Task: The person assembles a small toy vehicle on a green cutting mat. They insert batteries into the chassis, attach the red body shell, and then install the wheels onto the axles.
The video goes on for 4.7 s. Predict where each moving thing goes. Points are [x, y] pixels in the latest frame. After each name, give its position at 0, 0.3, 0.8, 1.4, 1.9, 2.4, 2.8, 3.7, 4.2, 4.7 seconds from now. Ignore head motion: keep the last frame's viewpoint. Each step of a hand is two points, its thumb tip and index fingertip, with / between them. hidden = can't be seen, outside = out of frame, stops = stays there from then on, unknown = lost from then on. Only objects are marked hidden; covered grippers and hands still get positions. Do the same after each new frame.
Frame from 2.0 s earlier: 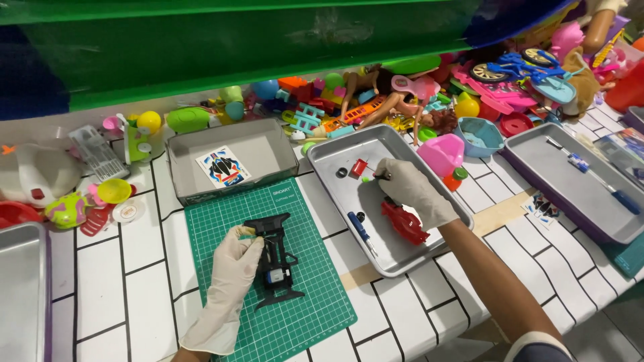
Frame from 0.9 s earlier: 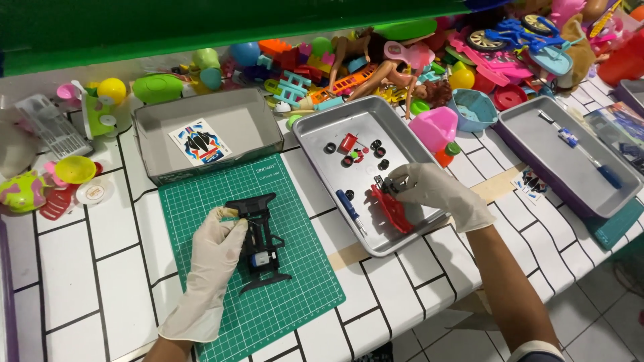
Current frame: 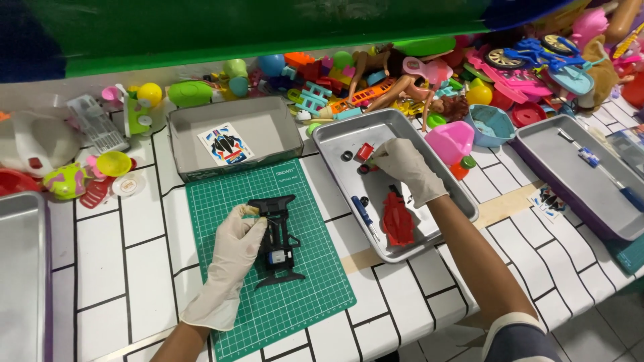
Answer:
black toy car chassis: [276, 240] [277, 237] [280, 250] [282, 249] [284, 252] [285, 253] [282, 244] [287, 249] [283, 245] [283, 242]
thin metal axle: hidden [360, 158] [284, 227] [283, 228] [287, 230] [288, 231] [292, 216] hidden hidden hidden
left hand: [261, 223]/[259, 215] [266, 221]/[262, 208] [276, 228]/[270, 211] [278, 230]/[271, 209] [280, 233]/[275, 212] [280, 233]/[275, 212] [272, 224]/[268, 213] [285, 231]/[278, 222] [267, 229]/[264, 220] [265, 225]/[264, 218]
right hand: [374, 161]/[370, 157] [361, 167]/[357, 156] [293, 228]/[289, 224] [293, 226]/[289, 229] [297, 231]/[293, 228] [297, 230]/[292, 228] [297, 221]/[301, 193] [281, 232]/[282, 200] [330, 192]/[331, 162] [388, 188]/[391, 183]

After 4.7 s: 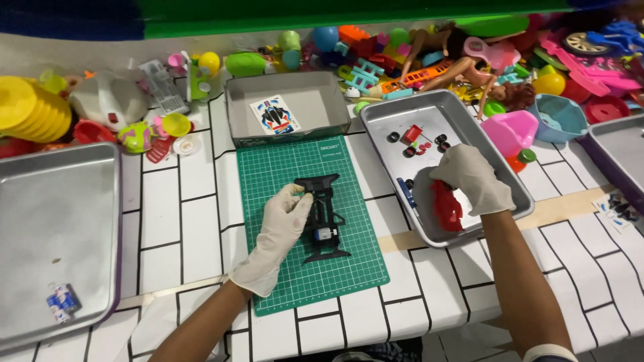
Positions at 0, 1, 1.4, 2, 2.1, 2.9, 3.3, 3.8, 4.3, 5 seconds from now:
black toy car chassis: [322, 217] [309, 205] [325, 220] [327, 223] [327, 223] [327, 222] [335, 226] [348, 242] [353, 256] [329, 219]
left hand: [307, 198]/[306, 192] [295, 191]/[297, 184] [315, 199]/[317, 190] [316, 202]/[322, 195] [316, 202]/[322, 195] [317, 199]/[317, 192] [326, 210]/[322, 208] [338, 242]/[332, 231] [338, 258]/[344, 237] [326, 204]/[325, 206]
right hand: [433, 176]/[438, 171] [352, 207]/[344, 195] [343, 206]/[335, 192] [338, 202]/[334, 198] [337, 202]/[334, 199] [345, 200]/[346, 187] [350, 204]/[349, 195] [362, 231]/[359, 228] [368, 260]/[361, 240] [345, 217]/[348, 197]

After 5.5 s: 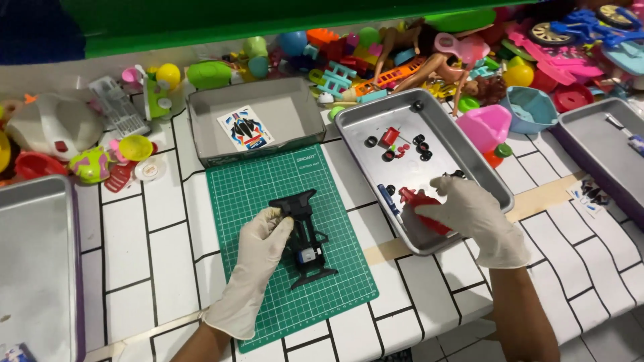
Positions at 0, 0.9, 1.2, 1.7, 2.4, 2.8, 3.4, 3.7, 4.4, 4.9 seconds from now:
black toy car chassis: [304, 238] [303, 245] [298, 239] [282, 233] [318, 205] [306, 208] [314, 233] stops
small black plastic cover: [442, 180] [442, 180] [431, 185] [437, 183] [361, 197] [307, 207] hidden hidden hidden hidden
left hand: [288, 219]/[289, 216] [280, 221]/[292, 213] [271, 213]/[274, 210] [248, 216]/[251, 193] [299, 247]/[300, 208] [294, 240]/[292, 196] [307, 260]/[305, 202] [308, 262]/[305, 209] [307, 262]/[305, 215] [310, 261]/[305, 218]
right hand: [416, 210]/[428, 185] [453, 192]/[446, 181] [443, 187]/[439, 175] [446, 189]/[442, 175] [334, 213]/[320, 192] [324, 238]/[309, 215] [324, 246]/[318, 199] [324, 245]/[320, 198] [328, 238]/[321, 200] [327, 238]/[315, 201]

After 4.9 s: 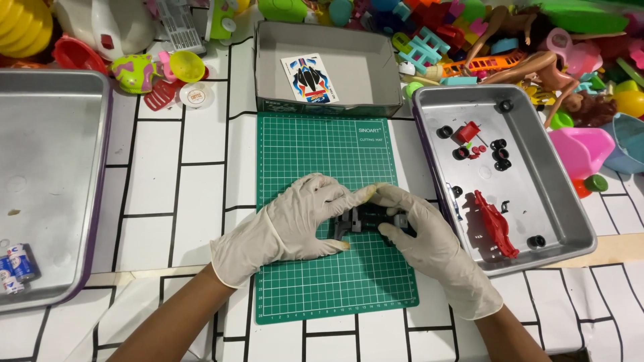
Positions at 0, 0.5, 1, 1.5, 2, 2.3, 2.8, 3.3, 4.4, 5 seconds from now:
black toy car chassis: [366, 219] [364, 220] [373, 219] [364, 217] [359, 223] [373, 223] [370, 210] stops
red car body shell: [494, 225] [494, 225] [494, 225] [494, 225] [494, 225] [494, 225] [497, 204] [496, 226] stops
black toy wheel: [502, 165] [502, 165] [502, 165] [502, 165] [502, 165] [502, 165] [502, 165] [502, 165] [524, 155] [509, 173]
left hand: [352, 251]/[358, 201] [358, 249]/[358, 198] [345, 245]/[373, 197] [346, 242]/[364, 182] [350, 259]/[352, 205] [353, 261]/[343, 205] [350, 249]/[340, 194] [345, 235]/[339, 191] stops
right hand: [378, 230]/[376, 185] [377, 233]/[373, 188] [376, 229]/[391, 182] [369, 229]/[370, 194] [358, 238]/[360, 198] [430, 198]/[430, 200] [489, 221]/[487, 197] [504, 182]/[513, 156] [515, 167]/[517, 148] [539, 172]/[537, 158]

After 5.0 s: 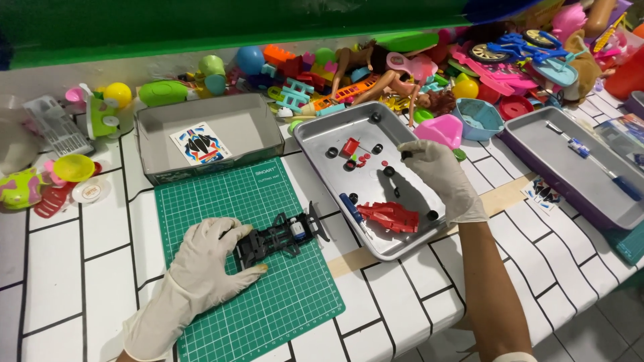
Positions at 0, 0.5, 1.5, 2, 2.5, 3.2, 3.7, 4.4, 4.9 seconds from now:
black wheel with metal axle: [377, 149] [377, 149] [377, 149] [377, 149] [377, 149] [377, 149] [367, 141] [367, 165] [392, 181]
right hand: [400, 163]/[397, 153] [395, 166]/[386, 154] [388, 171]/[383, 162] [392, 171]/[387, 167] [394, 181]/[391, 186] [397, 170]/[376, 126] [371, 151]/[360, 142] [374, 173]/[364, 166] [396, 185]/[382, 177]

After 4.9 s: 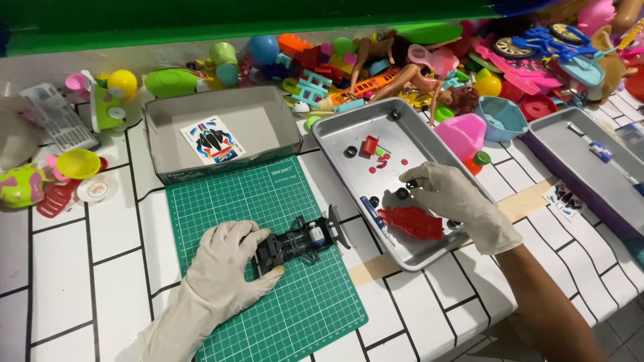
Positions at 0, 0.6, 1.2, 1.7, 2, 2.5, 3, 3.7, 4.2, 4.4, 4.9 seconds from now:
black toy car chassis: [298, 242] [298, 244] [298, 244] [300, 240] [299, 239] [298, 240] [298, 243] [297, 247] [294, 243] [282, 232] [269, 231]
black wheel with metal axle: [412, 184] [409, 176] hidden hidden hidden hidden hidden hidden [392, 157] [392, 148] [288, 261]
left hand: [280, 273]/[267, 233] [280, 274]/[266, 234] [279, 273]/[264, 233] [280, 274]/[266, 232] [281, 273]/[267, 231] [280, 274]/[266, 232] [281, 274]/[267, 233] [285, 273]/[267, 235] [281, 268]/[264, 230] [271, 253]/[249, 216] [291, 269]/[303, 250]
right hand: [418, 190]/[402, 180] [414, 196]/[395, 189] [409, 193]/[396, 188] [406, 188]/[409, 196] [406, 189]/[398, 190] [417, 177]/[404, 179] [383, 150]/[377, 149] [383, 147]/[382, 151] [402, 139]/[391, 138] [388, 155]/[384, 135] [296, 264]/[288, 238]

